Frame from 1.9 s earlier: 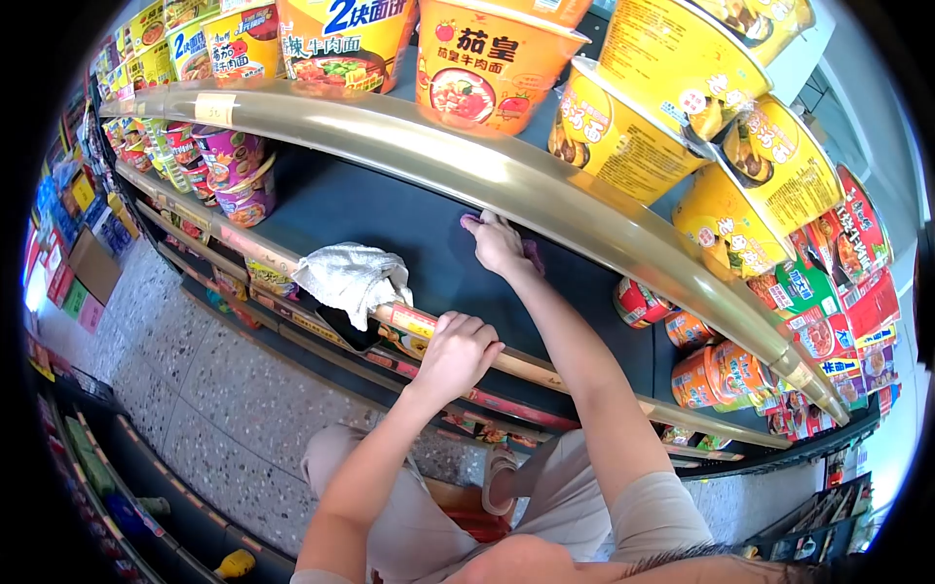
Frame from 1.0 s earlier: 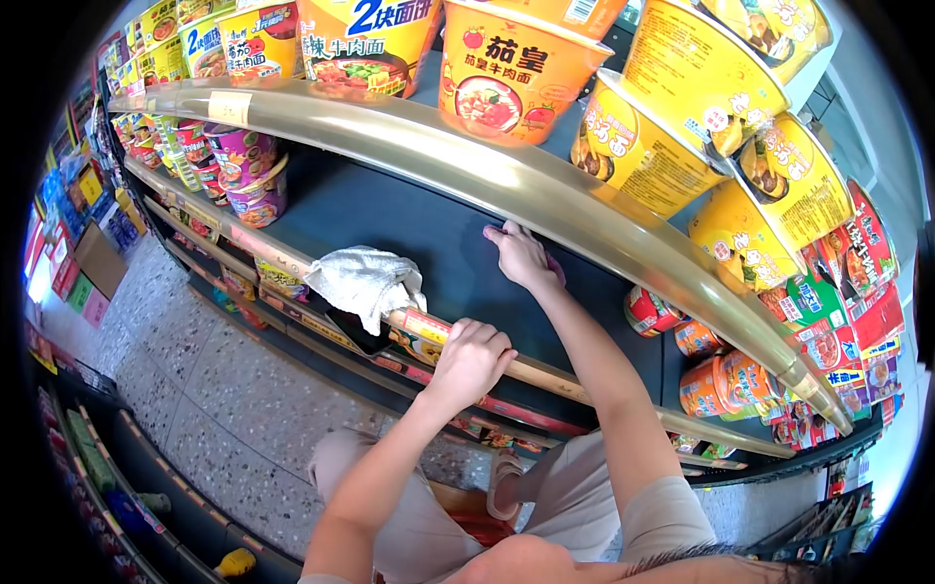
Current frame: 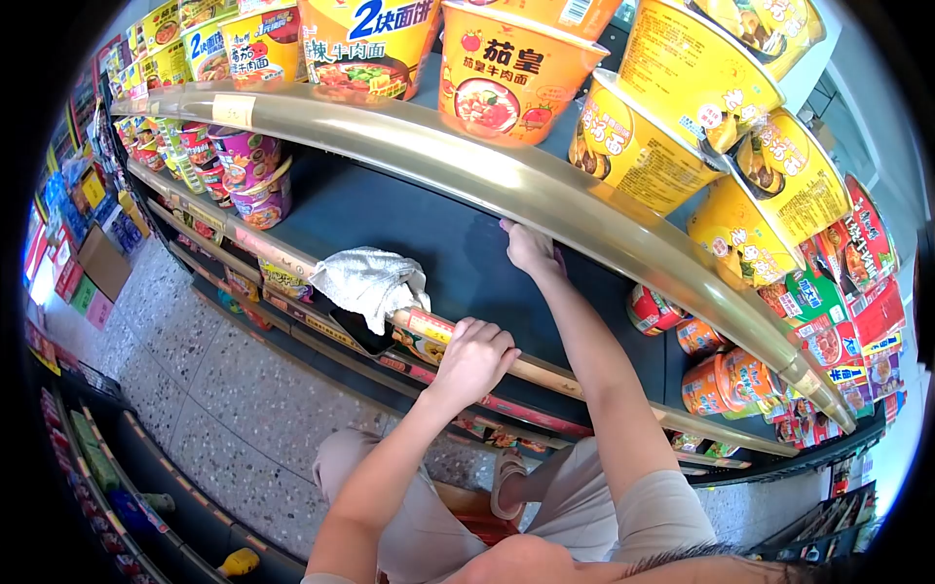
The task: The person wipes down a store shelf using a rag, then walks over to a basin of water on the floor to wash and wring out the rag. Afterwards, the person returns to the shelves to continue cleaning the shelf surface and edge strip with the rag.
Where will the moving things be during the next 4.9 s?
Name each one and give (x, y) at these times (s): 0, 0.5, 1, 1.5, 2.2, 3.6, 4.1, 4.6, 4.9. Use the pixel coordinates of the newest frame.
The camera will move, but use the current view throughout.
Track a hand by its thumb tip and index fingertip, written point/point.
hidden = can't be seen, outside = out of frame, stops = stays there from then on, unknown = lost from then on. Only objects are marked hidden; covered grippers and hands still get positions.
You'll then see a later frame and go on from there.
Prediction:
purple rag: (548, 254) (553, 273) (542, 279) (517, 265) (529, 271) (522, 261) (526, 245) (523, 248) (516, 252)
right hand: (516, 226)/(515, 216) (522, 268)/(507, 257) (505, 283)/(481, 275) (464, 258)/(445, 253) (491, 270)/(470, 264) (477, 242)/(458, 231) (488, 215)/(481, 203) (482, 221)/(473, 208) (469, 241)/(456, 231)

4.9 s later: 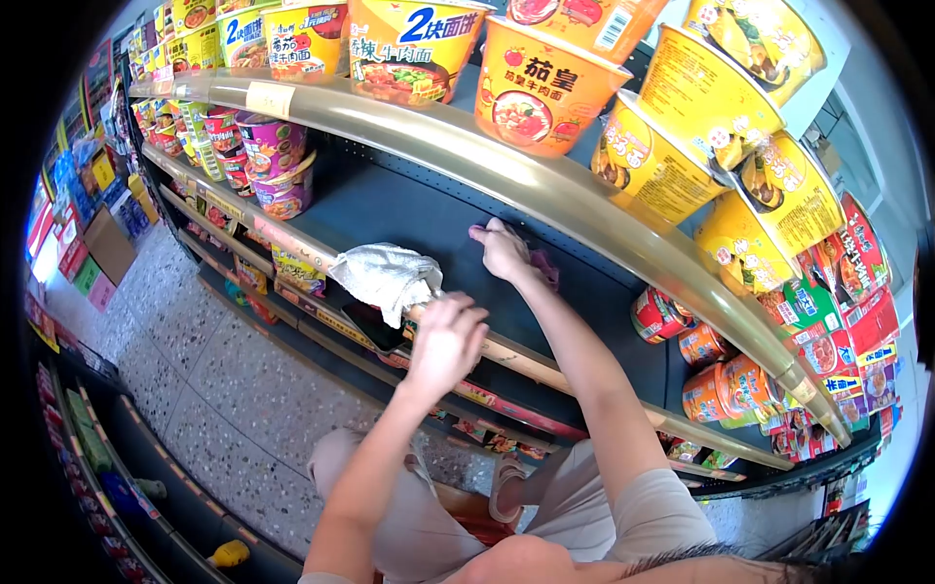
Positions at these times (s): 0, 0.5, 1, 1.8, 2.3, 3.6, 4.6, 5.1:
purple rag: (529, 257) (528, 267) (541, 277) (543, 286) (527, 274) (542, 290) (534, 286) (544, 299)
white rag: (387, 277) (389, 269) (360, 255) stops
left hand: (480, 328)/(480, 314) (388, 296)/(383, 266) (374, 276)/(369, 251) (379, 269)/(372, 254) stops
right hand: (485, 245)/(472, 235) (475, 259)/(460, 256) (502, 280)/(483, 274) (500, 286)/(482, 278) (476, 264)/(455, 256) (502, 295)/(480, 286) (491, 291)/(468, 282) (526, 317)/(495, 312)

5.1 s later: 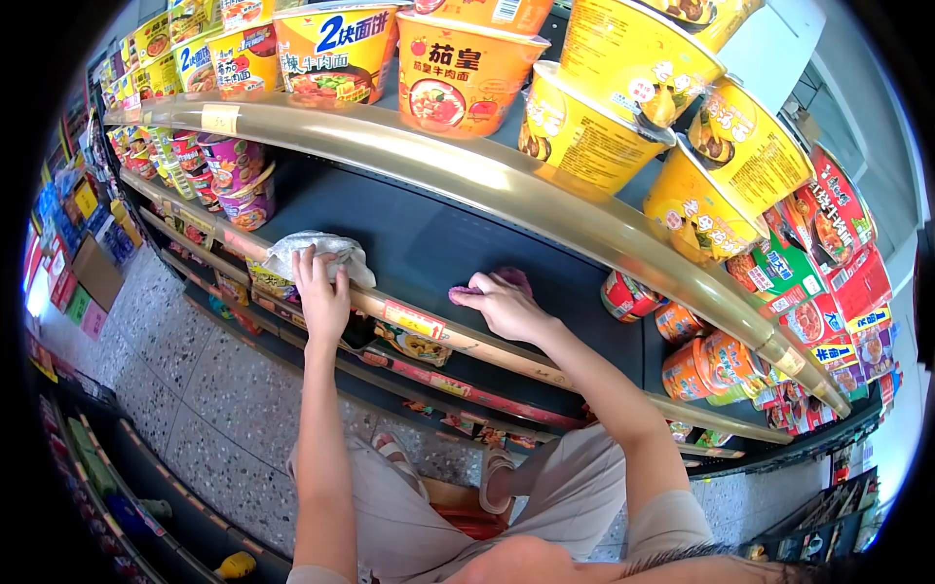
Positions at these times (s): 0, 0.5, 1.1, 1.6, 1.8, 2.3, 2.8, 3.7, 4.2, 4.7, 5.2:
purple rag: (501, 285) (495, 281) (475, 271) (490, 280) (495, 285) (489, 282) (471, 273) (489, 284) (487, 285) (464, 274) (469, 276)
right hand: (485, 304)/(453, 302) (458, 292)/(430, 285) (429, 273)/(402, 264) (454, 297)/(425, 289) (471, 307)/(437, 302) (464, 304)/(433, 302) (427, 278)/(398, 277) (473, 308)/(436, 309) (467, 309)/(432, 310) (419, 286)/(389, 287) (428, 292)/(393, 291)

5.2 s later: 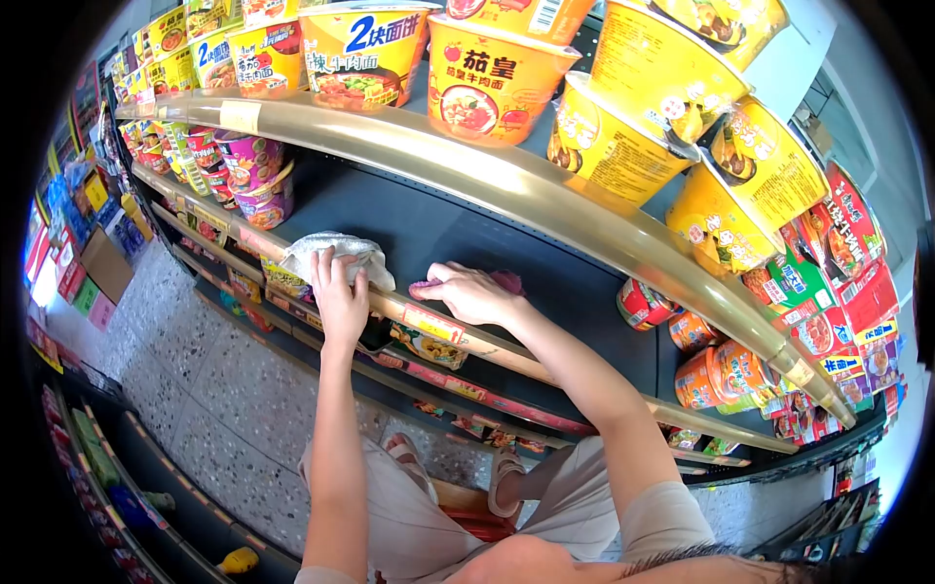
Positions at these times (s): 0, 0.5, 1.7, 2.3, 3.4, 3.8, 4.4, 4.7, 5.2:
purple rag: (489, 282) (511, 289) (480, 275) (486, 279) (485, 299) (506, 306) (642, 364) (672, 378) (720, 427)
left hand: (359, 272)/(350, 257) (365, 278)/(350, 259) (363, 279)/(351, 259) (365, 278)/(351, 259) (366, 278)/(352, 260) (364, 277)/(352, 260) (359, 275)/(351, 255) (373, 285)/(347, 262) (445, 384)/(442, 368)
right hand: (448, 296)/(413, 294) (494, 322)/(464, 325) (424, 290)/(397, 290) (433, 295)/(406, 304) (413, 292)/(403, 293) (451, 316)/(458, 321) (613, 386)/(613, 383) (651, 398)/(648, 396) (737, 411)/(728, 399)

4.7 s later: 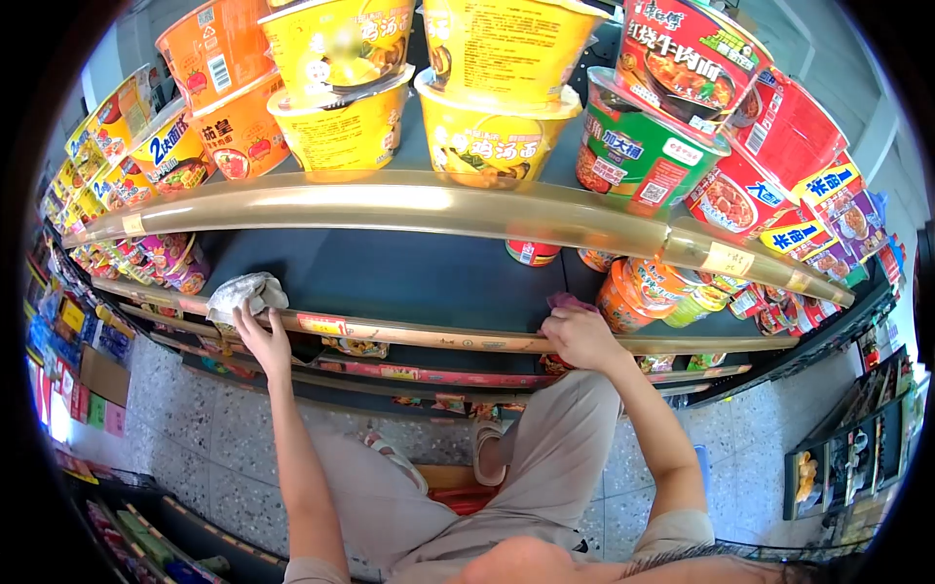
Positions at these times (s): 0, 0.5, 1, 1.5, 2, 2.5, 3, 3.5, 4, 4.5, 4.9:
purple rag: (567, 308) (628, 353) (619, 441) (650, 472) (662, 458) (686, 460) (711, 458) (755, 472) (759, 511) hidden hidden
left hand: (269, 309)/(244, 298) (339, 374)/(332, 361) (500, 427)/(503, 413) (612, 503)/(620, 459) (636, 470)/(628, 467) (669, 458)/(661, 462) (713, 447)/(703, 454) (764, 463)/(756, 466) (744, 532)/(738, 533) outside outside
right hand: (553, 336)/(551, 333) (651, 328)/(635, 315) (653, 412)/(630, 373) (648, 487)/(669, 425) (657, 460)/(672, 417) (682, 464)/(695, 442) (699, 487)/(696, 486) (719, 567)/(716, 566) outside (588, 573)/(574, 576) (484, 474)/(486, 470)

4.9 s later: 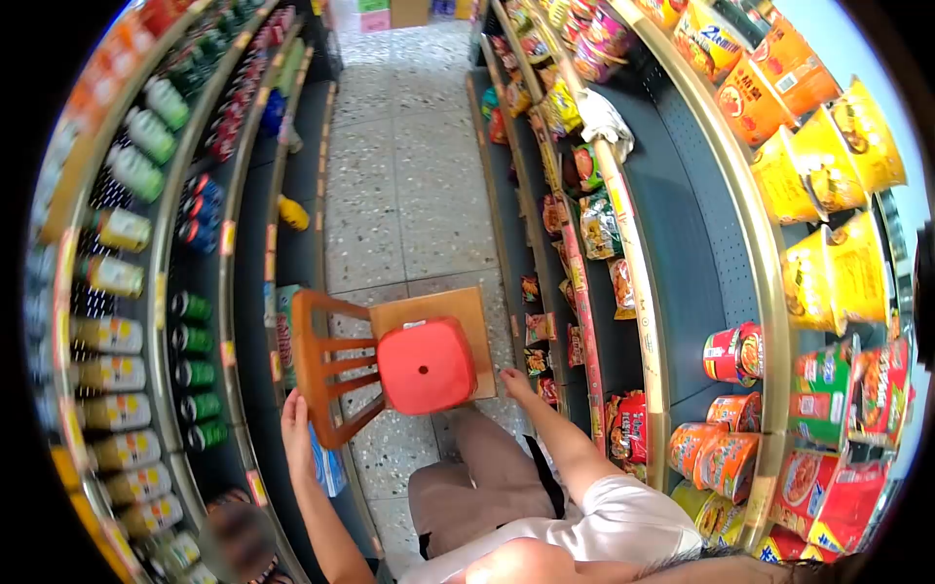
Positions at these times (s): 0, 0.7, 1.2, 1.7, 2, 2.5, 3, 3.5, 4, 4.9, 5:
wooden chair: (380, 350) (373, 370) (367, 354) (358, 259) (374, 209) (375, 187) (372, 181) (373, 170) stops
red plastic stool: (425, 366) (425, 358) (414, 343) (418, 234) (432, 185) (431, 170) (422, 171) (423, 168) (430, 160) (432, 266) (432, 266)
left hand: (299, 398)/(302, 387) (315, 366)/(308, 362) (287, 376)/(274, 374) (292, 219)/(284, 226) (328, 156)/(320, 163) (334, 138)/(324, 149) (315, 148)/(299, 145) (395, 183)/(376, 193) (393, 191)/(379, 186) (530, 441)/(529, 437) (519, 504)/(517, 498)
right hand: (497, 372)/(497, 374) (472, 338)/(495, 337) (457, 319)/(481, 325) (462, 235)/(482, 245) (468, 202)/(486, 211) (460, 192)/(476, 199) (454, 197)/(473, 205) (439, 180)/(455, 183) (462, 200)/(484, 200) (448, 545)/(452, 558) (430, 576)/outside

